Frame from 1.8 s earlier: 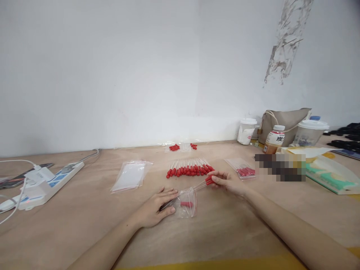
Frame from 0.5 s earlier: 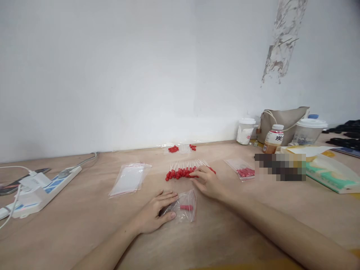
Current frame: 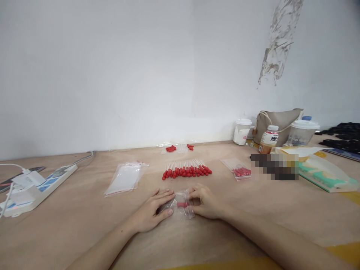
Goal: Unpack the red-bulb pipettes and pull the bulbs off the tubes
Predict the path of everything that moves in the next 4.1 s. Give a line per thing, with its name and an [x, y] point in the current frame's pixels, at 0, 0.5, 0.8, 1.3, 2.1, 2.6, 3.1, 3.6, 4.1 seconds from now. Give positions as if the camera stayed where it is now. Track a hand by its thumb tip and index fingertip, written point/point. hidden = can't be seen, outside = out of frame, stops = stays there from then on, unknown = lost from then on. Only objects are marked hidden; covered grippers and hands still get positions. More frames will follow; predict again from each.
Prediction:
clear zip bag: [181, 205] [180, 204] [180, 205] [177, 205] [135, 178] [129, 177] [122, 183] stops
red-bulb pipette: [179, 205] [198, 182] [194, 159] [177, 168] hidden hidden hidden hidden hidden
clear zip bag: [237, 169] [237, 169] [237, 169] [237, 169] [234, 168] [238, 162] [177, 209] [177, 200] [174, 207]
left hand: [172, 211]/[178, 195] [171, 216]/[177, 195] [167, 203]/[175, 198] [167, 203]/[171, 199] [131, 178]/[130, 171] [127, 177]/[124, 173] [163, 204]/[168, 183] [170, 214]/[174, 189] [187, 193]/[191, 193]
right hand: [186, 207]/[186, 206] [205, 177]/[205, 178] [199, 157]/[200, 156] [172, 167]/[172, 168] [235, 166]/[246, 165] [238, 163]/[244, 166] [188, 206]/[183, 199] [187, 200]/[190, 186] [186, 198]/[193, 185]

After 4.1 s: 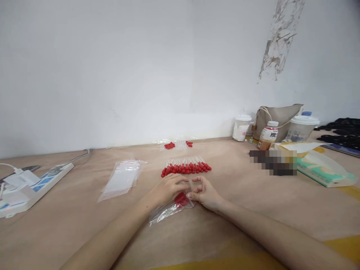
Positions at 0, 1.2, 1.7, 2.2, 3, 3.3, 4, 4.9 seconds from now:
clear zip bag: [173, 205] [172, 208] [171, 213] [170, 213] [171, 214] [170, 213] [176, 206] [174, 199]
left hand: [187, 191]/[191, 190] [185, 193]/[186, 197] unknown
right hand: [186, 196]/[193, 182] [193, 196]/[192, 200] [190, 196]/[195, 203] [193, 198]/[192, 203] [193, 199]/[195, 206] [192, 199]/[193, 205] [192, 197]/[189, 200] [189, 205]/[187, 196]

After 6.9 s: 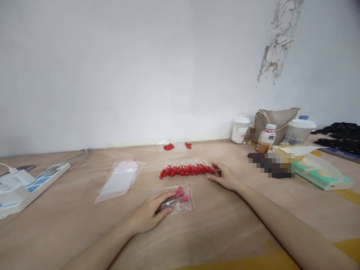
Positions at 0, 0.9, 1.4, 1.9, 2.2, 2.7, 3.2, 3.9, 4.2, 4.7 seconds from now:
clear zip bag: [176, 200] [180, 202] [179, 202] [177, 200] [177, 201] [176, 201] [176, 201] [177, 200] [175, 198] [168, 202]
bunch of red-bulb pipettes: [176, 194] [181, 198] [184, 198] [198, 187] [220, 152] [210, 167] [208, 167] [210, 169] hidden hidden
red-bulb pipette: [181, 200] [181, 200] [181, 200] [181, 200] [181, 200] [181, 200] [181, 200] [181, 203] [198, 180] [216, 161]
left hand: [171, 209]/[179, 192] [174, 211]/[179, 194] [173, 212]/[179, 194] [169, 212]/[175, 195] [168, 214]/[175, 196] [169, 215]/[175, 196] [169, 214]/[175, 195] [170, 213]/[175, 194] [168, 212]/[174, 194] [160, 194]/[160, 194]
right hand: [210, 175]/[210, 163] [188, 207]/[189, 197] [186, 205]/[188, 198] [207, 180]/[205, 178] [226, 154]/[225, 151] [212, 168]/[206, 166] [209, 170]/[208, 161] [188, 202]/[186, 201] [205, 176]/[205, 175] [219, 164]/[221, 164]

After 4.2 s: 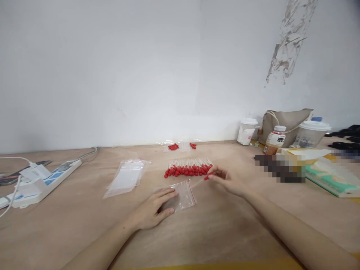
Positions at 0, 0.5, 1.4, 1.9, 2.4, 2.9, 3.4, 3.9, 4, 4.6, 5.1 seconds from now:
clear zip bag: [179, 197] [173, 200] [131, 178] [127, 178] [123, 185] stops
red-bulb pipette: [203, 180] [222, 162] [217, 169] [217, 169] [219, 169] [219, 169] [219, 169] hidden hidden hidden hidden
red pipette bulb: hidden hidden hidden hidden [167, 174] [167, 174] [170, 170] [169, 181] [177, 184] [183, 189] [183, 191]
clear pipette tube: hidden hidden hidden hidden hidden hidden hidden [183, 176] [191, 182] [192, 188] [192, 192]
left hand: [172, 210]/[178, 193] [165, 192]/[165, 192] [125, 173]/[120, 168] [141, 180]/[138, 173] [164, 194]/[165, 182] [170, 178]/[169, 173] [173, 169]/[170, 170] [166, 182]/[168, 182] [173, 186]/[175, 185] [179, 190]/[182, 188] [186, 196]/[189, 189]
right hand: [210, 176]/[210, 175] [224, 165]/[226, 165] [221, 167]/[219, 169] [222, 167]/[219, 168] [203, 200]/[194, 189] [200, 204]/[191, 190] unknown

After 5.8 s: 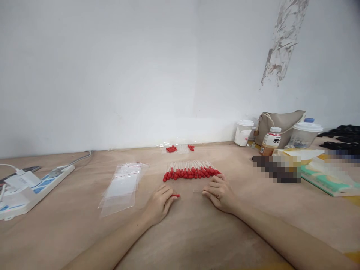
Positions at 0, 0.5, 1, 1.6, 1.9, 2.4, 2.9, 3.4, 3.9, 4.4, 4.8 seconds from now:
red pipette bulb: [177, 196] [158, 184] [166, 190] stops
clear pipette tube: [199, 191] [198, 182] [196, 184] hidden hidden hidden hidden hidden hidden hidden hidden
red pipette bulb: hidden hidden [165, 178] [166, 174] [171, 173] [168, 167] [182, 193] [183, 197] [183, 200] [183, 202] [161, 192]
clear pipette tube: hidden hidden hidden hidden hidden [173, 160] [190, 193] [190, 198] [191, 199] [191, 201] [198, 192]
left hand: [177, 197]/[179, 199] [159, 186]/[158, 181] [167, 194]/[163, 186] [166, 176]/[164, 175] [173, 167]/[168, 172] [167, 170]/[165, 174] [178, 195]/[179, 196] [183, 200]/[185, 196] [183, 200]/[180, 201] [181, 202]/[180, 204] [164, 195]/[168, 197]
right hand: [203, 192]/[203, 195] [202, 185]/[199, 186] [192, 205]/[193, 192] [201, 189]/[196, 189] [200, 187]/[201, 192] [202, 184]/[200, 179] [195, 197]/[191, 189] [195, 197]/[193, 197] [196, 199]/[196, 201] [196, 201]/[197, 204] [203, 194]/[204, 198]

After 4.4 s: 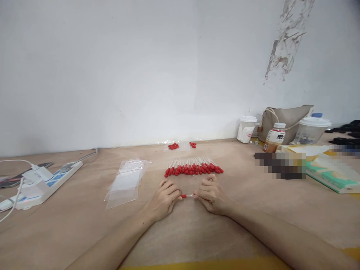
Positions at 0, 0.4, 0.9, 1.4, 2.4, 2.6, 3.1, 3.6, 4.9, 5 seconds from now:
red pipette bulb: [183, 197] [162, 187] [159, 182] [165, 180] hidden hidden hidden hidden [163, 183] [163, 183]
clear pipette tube: [191, 196] [198, 187] [194, 179] [193, 180] hidden hidden hidden hidden hidden hidden
red pipette bulb: hidden hidden hidden hidden [175, 169] [169, 169] [180, 188] [181, 191] [153, 180] [149, 179]
clear pipette tube: hidden hidden hidden hidden hidden [173, 162] [190, 189] [191, 191] [199, 178] [201, 178]
left hand: [181, 196]/[181, 198] [165, 189]/[169, 191] [159, 182]/[160, 178] [167, 182]/[164, 180] [180, 165]/[176, 169] [173, 166]/[170, 170] [176, 188]/[177, 189] [182, 194]/[185, 189] [154, 179]/[159, 176] [153, 178]/[156, 174]
right hand: [196, 196]/[196, 198] [203, 189]/[203, 193] [198, 182]/[194, 183] [189, 200]/[192, 187] [196, 202]/[192, 186] [196, 196]/[193, 178] [194, 195]/[190, 184] [194, 192]/[190, 191] [206, 180]/[202, 179] [206, 180]/[203, 180]

